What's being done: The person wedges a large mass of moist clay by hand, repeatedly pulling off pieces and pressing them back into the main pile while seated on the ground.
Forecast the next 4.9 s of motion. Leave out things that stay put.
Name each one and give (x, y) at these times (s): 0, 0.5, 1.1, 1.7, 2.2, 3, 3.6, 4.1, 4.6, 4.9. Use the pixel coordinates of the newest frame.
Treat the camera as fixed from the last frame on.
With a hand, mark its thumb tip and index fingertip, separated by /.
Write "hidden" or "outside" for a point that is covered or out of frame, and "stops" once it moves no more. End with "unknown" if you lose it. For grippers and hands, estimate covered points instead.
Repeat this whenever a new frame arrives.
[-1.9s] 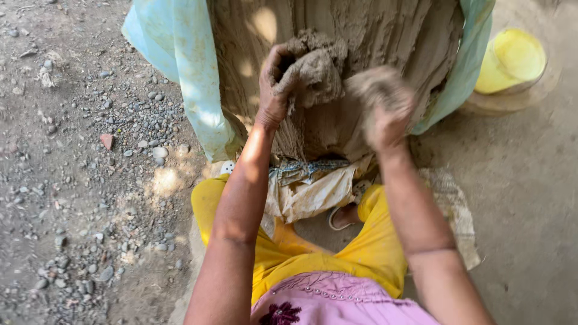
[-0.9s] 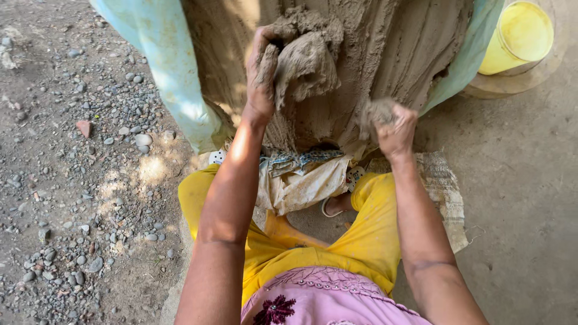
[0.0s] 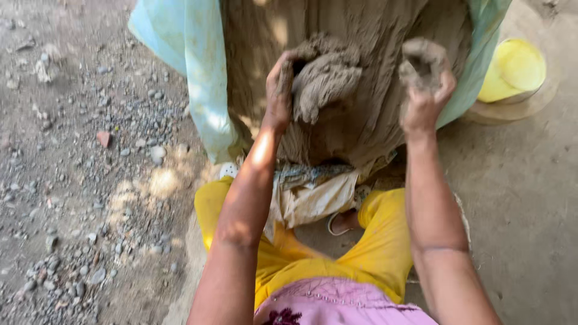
lump of moist brown clay: (325, 74) (326, 58) (326, 61) (331, 59) (334, 60) (343, 62) (347, 48) (333, 56) (338, 25) (336, 115)
left hand: (290, 59)/(306, 49) (289, 53)/(307, 43) (288, 54)/(305, 41) (292, 46)/(312, 35) (298, 46)/(311, 35) (349, 112)/(309, 40) (329, 54)/(319, 39) (312, 108)/(276, 43) (310, 41)/(298, 5) (325, 129)/(311, 95)

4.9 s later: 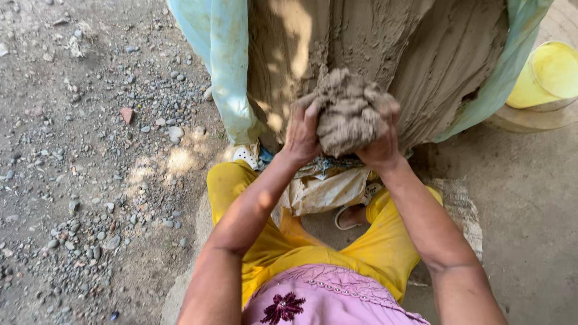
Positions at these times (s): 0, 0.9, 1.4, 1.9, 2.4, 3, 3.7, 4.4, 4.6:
lump of moist brown clay: (348, 112) (353, 76) (398, 130) (391, 94) (409, 60) (404, 67) (403, 66) stops
left hand: (335, 125)/(324, 89) (343, 85)/(331, 56) (359, 119)/(367, 96) (370, 112)/(349, 26) (383, 59)/(386, 34) (378, 91)/(358, 49) (381, 123)/(351, 67) (387, 126)/(353, 76) (360, 90)/(348, 61)
right hand: (337, 126)/(353, 103) (352, 78)/(366, 52) (382, 126)/(414, 95) (402, 137)/(462, 59) (407, 60)/(418, 47) (415, 55)/(427, 45) (417, 56)/(428, 44) (426, 55)/(431, 45) (424, 57)/(432, 46)

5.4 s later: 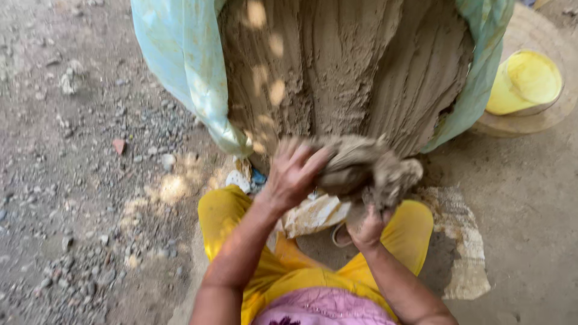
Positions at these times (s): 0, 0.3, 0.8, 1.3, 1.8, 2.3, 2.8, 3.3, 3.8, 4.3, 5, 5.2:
lump of moist brown clay: (361, 169) (327, 97) (346, 107) (339, 82) (341, 111) (344, 85) (332, 127) (340, 93) (330, 107) (339, 101) (331, 118) (336, 121)
left hand: (328, 165)/(332, 143) (353, 116)/(385, 85) (331, 139)/(317, 71) (307, 87)/(312, 61) (330, 135)/(311, 65) (304, 81)/(317, 58) (329, 165)/(307, 91) (305, 82)/(313, 61) (325, 131)/(303, 62) (307, 101)/(315, 69) (330, 144)/(300, 68) (317, 140)/(322, 99)
right hand: (354, 179)/(381, 159) (324, 173)/(326, 164) (361, 146)/(385, 92) (354, 81)/(367, 56) (346, 154)/(364, 100) (356, 85)/(361, 68) (338, 164)/(363, 99) (351, 92)/(356, 70) (337, 149)/(362, 86) (332, 118)/(372, 99) (334, 154)/(359, 100) (338, 151)/(357, 111)

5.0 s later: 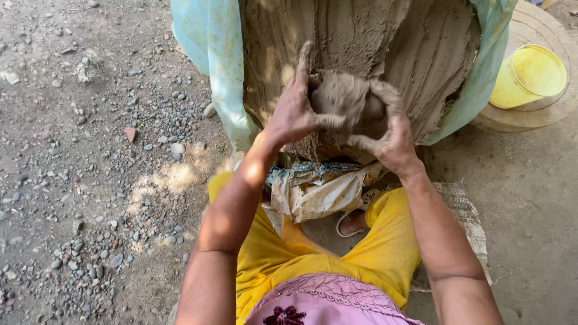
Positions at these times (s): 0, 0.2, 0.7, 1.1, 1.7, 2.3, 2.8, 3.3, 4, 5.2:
lump of moist brown clay: (345, 101) (349, 107) (354, 66) (349, 91) (350, 75) (351, 67) (342, 103) (352, 61) (345, 94) (344, 89)
left hand: (343, 127)/(319, 49) (329, 125)/(337, 82) (314, 50)/(330, 37) (345, 109)/(321, 30) (317, 68)/(324, 44) (338, 86)/(326, 40) (325, 118)/(329, 76) (321, 56)/(323, 37) (326, 111)/(339, 72) (330, 96)/(341, 70)
right hand: (345, 139)/(374, 85) (348, 138)/(371, 97) (371, 58)/(375, 44) (347, 132)/(378, 76) (373, 81)/(378, 55) (350, 111)/(381, 59) (344, 118)/(363, 93) (357, 58)/(376, 43) (367, 105)/(358, 84) (366, 93)/(360, 86)

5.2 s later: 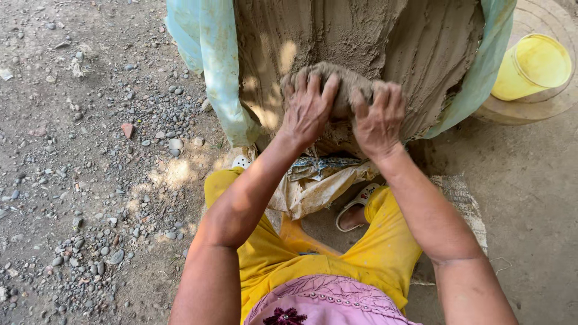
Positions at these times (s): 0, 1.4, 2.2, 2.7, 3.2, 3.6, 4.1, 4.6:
lump of moist brown clay: (341, 89) (351, 64) (348, 94) (366, 57) (349, 97) (356, 75) (355, 91) (347, 95)
left hand: (327, 98)/(338, 71) (378, 104)/(403, 58) (322, 110)/(315, 72) (317, 35)/(323, 28) (346, 132)/(318, 76) (311, 65)/(327, 42) (332, 117)/(323, 68) (321, 136)/(319, 94)
right hand: (364, 93)/(357, 86) (395, 113)/(409, 96) (363, 130)/(389, 83) (373, 59)/(385, 45) (346, 140)/(388, 86) (357, 87)/(387, 51) (370, 101)/(383, 67) (368, 128)/(368, 112)

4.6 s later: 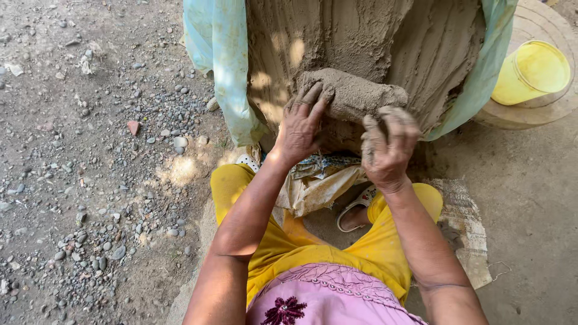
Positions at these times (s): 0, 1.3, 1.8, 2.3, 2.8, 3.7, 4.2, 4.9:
lump of moist brown clay: (350, 96) (346, 95) (350, 96) (351, 106) (367, 54) (365, 63) (362, 58) (364, 73)
left hand: (324, 134)/(324, 93) (296, 87)/(296, 71) (333, 119)/(329, 90) (338, 137)/(332, 68) (326, 45)/(330, 42) (352, 49)/(336, 39) (353, 42)/(334, 43) (351, 47)/(335, 50)
right hand: (369, 127)/(371, 111) (356, 132)/(357, 114) (355, 130)/(366, 115) (346, 135)/(374, 99) (389, 59)/(387, 42) (389, 44)/(394, 26) (363, 62)/(370, 56) (503, 136)/(503, 134)

